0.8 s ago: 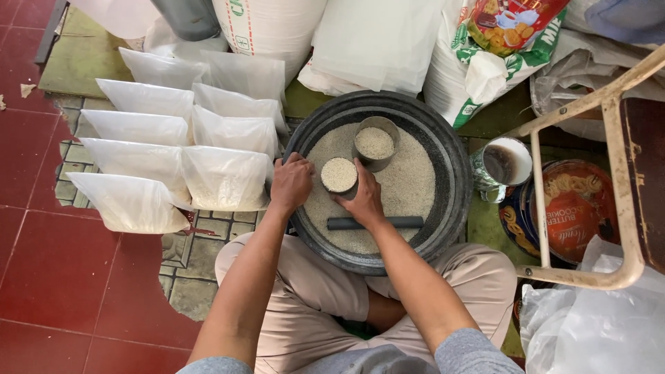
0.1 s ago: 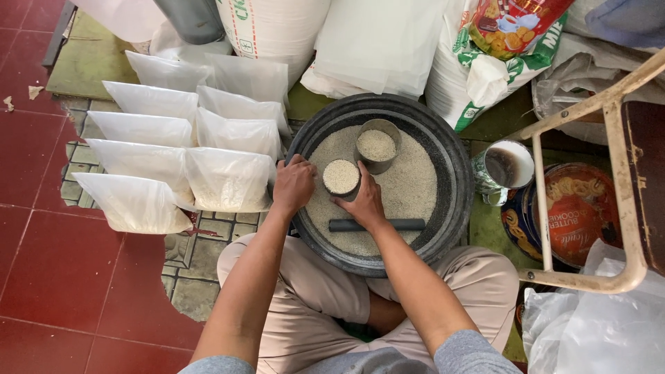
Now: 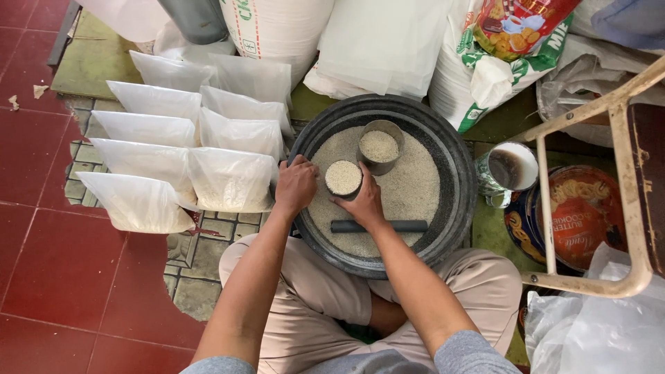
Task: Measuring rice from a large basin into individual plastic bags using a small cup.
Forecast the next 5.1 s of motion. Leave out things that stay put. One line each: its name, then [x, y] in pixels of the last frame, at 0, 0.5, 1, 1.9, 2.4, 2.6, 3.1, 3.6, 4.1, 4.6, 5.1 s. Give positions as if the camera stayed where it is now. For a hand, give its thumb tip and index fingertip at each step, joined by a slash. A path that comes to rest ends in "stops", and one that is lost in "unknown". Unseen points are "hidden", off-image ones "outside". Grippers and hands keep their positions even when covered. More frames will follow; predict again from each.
small metal scooping cup: [344, 181] [347, 180] [391, 170] [420, 137] [424, 134] [424, 134] [424, 133] [418, 131] [423, 127] [417, 131] [413, 124]
right hand: [328, 199]/[359, 161] [331, 195]/[359, 166] [370, 183]/[409, 153] [408, 154]/[435, 119] [417, 152]/[440, 115] [420, 151]/[439, 114] [421, 149]/[437, 113] [420, 146]/[429, 109] [426, 136]/[432, 102] [422, 138]/[421, 107] [419, 127]/[417, 96]

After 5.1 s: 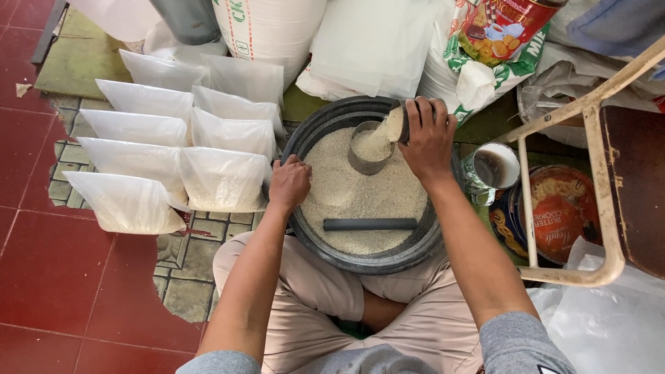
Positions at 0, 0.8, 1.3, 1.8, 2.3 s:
small metal scooping cup: [402, 124] [403, 139] [388, 134] [407, 121] [401, 132]
right hand: [408, 127]/[407, 97] [408, 145]/[404, 117] [389, 139]/[383, 112] [413, 126]/[407, 95] [408, 135]/[399, 107]

